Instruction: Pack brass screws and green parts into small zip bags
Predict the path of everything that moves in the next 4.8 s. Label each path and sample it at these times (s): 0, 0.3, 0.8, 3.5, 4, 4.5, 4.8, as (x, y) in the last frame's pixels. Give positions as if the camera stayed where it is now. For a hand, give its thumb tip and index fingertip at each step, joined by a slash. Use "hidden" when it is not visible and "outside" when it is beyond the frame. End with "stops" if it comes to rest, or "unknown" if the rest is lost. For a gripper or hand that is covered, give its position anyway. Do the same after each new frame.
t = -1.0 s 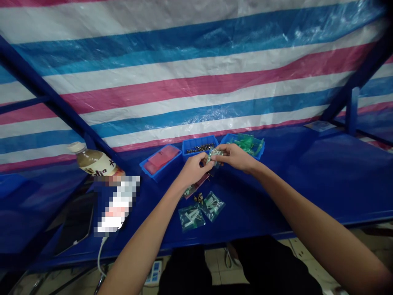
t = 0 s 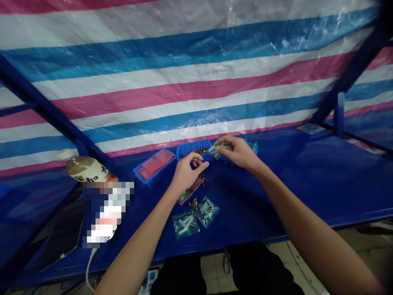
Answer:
small green zip bag of parts: (217, 150) (230, 144) hidden hidden hidden hidden hidden
left hand: (207, 163)/(203, 163) (201, 161)/(202, 162) (201, 162)/(203, 165) (205, 180)/(208, 178) (202, 168)/(206, 167) (199, 164)/(203, 156) (197, 160)/(197, 149)
right hand: (217, 149)/(216, 147) (232, 139)/(228, 137) (233, 140)/(224, 139) unknown

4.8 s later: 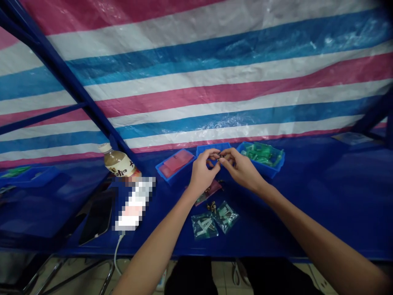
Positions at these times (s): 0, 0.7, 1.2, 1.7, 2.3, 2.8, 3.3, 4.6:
left hand: (218, 163)/(220, 152) (219, 166)/(223, 159) (213, 166)/(220, 158) (223, 164)/(222, 158) (206, 155)/(203, 147) (218, 160)/(218, 162) (224, 167)/(223, 166) (202, 154)/(206, 144)
right hand: (221, 160)/(219, 157) (223, 164)/(224, 170) (223, 163)/(221, 163) (224, 162)/(223, 164) (221, 175)/(222, 177) (223, 167)/(221, 165) (224, 168)/(218, 158) (219, 175)/(215, 176)

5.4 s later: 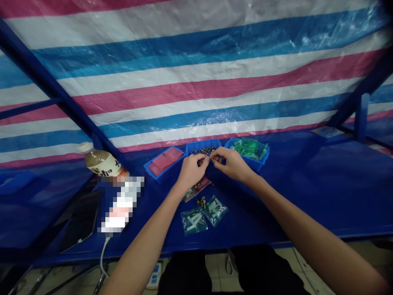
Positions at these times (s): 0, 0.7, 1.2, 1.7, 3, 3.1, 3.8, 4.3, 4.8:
empty pink zip bag: (200, 186) (200, 186) (200, 186) (200, 186) (200, 186) (200, 186) (198, 185) (205, 177) (206, 166)
left hand: (209, 158)/(211, 162) (210, 158)/(210, 153) (211, 161)/(210, 152) (215, 161)/(213, 155) (200, 153)/(202, 151) (198, 153)/(200, 150) (201, 156)/(202, 154) (207, 156)/(213, 158) (210, 156)/(208, 151)
right hand: (216, 161)/(210, 160) (214, 153)/(212, 157) (214, 156)/(212, 156) (214, 154)/(216, 162) (216, 174)/(216, 171) (216, 173)/(215, 172) (206, 179)/(213, 182) (215, 164)/(217, 170) (218, 148)/(223, 154)

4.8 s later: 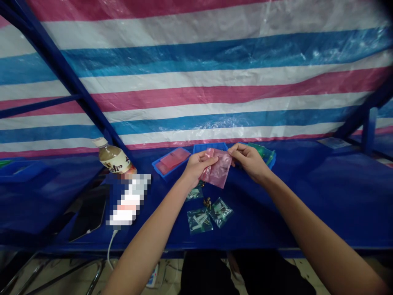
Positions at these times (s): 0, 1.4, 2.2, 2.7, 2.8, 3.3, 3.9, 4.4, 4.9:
empty pink zip bag: (216, 167) (225, 155) (167, 154) (180, 154) (180, 156) (181, 156) (176, 159) stops
left hand: (219, 158)/(217, 153) (220, 159)/(218, 158) (163, 154)/(158, 151) (172, 164)/(175, 159) (175, 165)/(179, 163) (179, 159)/(184, 154) (203, 149)/(208, 147) (213, 163)/(215, 159) (220, 169)/(218, 167)
right hand: (228, 151)/(231, 157) (227, 152)/(225, 153) (222, 155)/(221, 159) (220, 158)/(221, 164) (220, 158)/(221, 165) (220, 159)/(219, 165) (209, 185)/(207, 183) (219, 173)/(219, 173) (221, 163)/(221, 163)

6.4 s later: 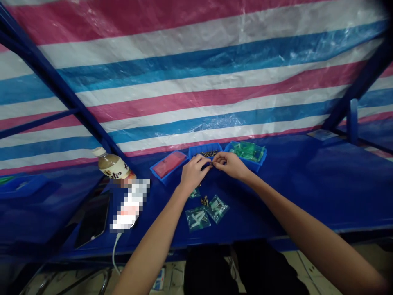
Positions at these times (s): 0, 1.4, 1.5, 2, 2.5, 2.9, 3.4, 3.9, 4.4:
pink zip bag with pale parts: hidden hidden hidden hidden hidden hidden (174, 159) (206, 154) (206, 157)
left hand: (211, 166)/(211, 164) (204, 163)/(207, 160) (202, 160)/(203, 157) (170, 159)/(166, 158) (171, 159)/(172, 154) (167, 161)/(173, 158) (168, 147)/(170, 149) (171, 157)/(167, 158) (173, 160)/(168, 162)
right hand: (216, 166)/(213, 165) (209, 171)/(210, 170) (208, 172)/(208, 171) (208, 172)/(208, 172) (208, 172)/(207, 172) (208, 173)/(206, 171) (204, 166)/(203, 162) (212, 155)/(216, 159) (211, 158)/(216, 162)

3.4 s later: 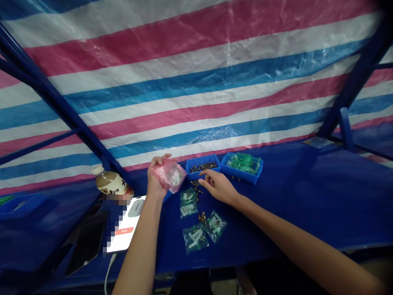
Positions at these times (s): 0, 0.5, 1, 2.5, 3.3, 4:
pink zip bag with pale parts: (170, 175) (202, 168) (203, 170) (202, 174) stops
left hand: (165, 163)/(166, 164) (168, 170)/(165, 172) (171, 174)/(166, 175) (161, 168)/(164, 164) (159, 180)/(169, 178) (159, 186)/(168, 187)
right hand: (201, 180)/(200, 175) (207, 169)/(212, 172) (207, 172)/(212, 175) (207, 175)/(213, 177) stops

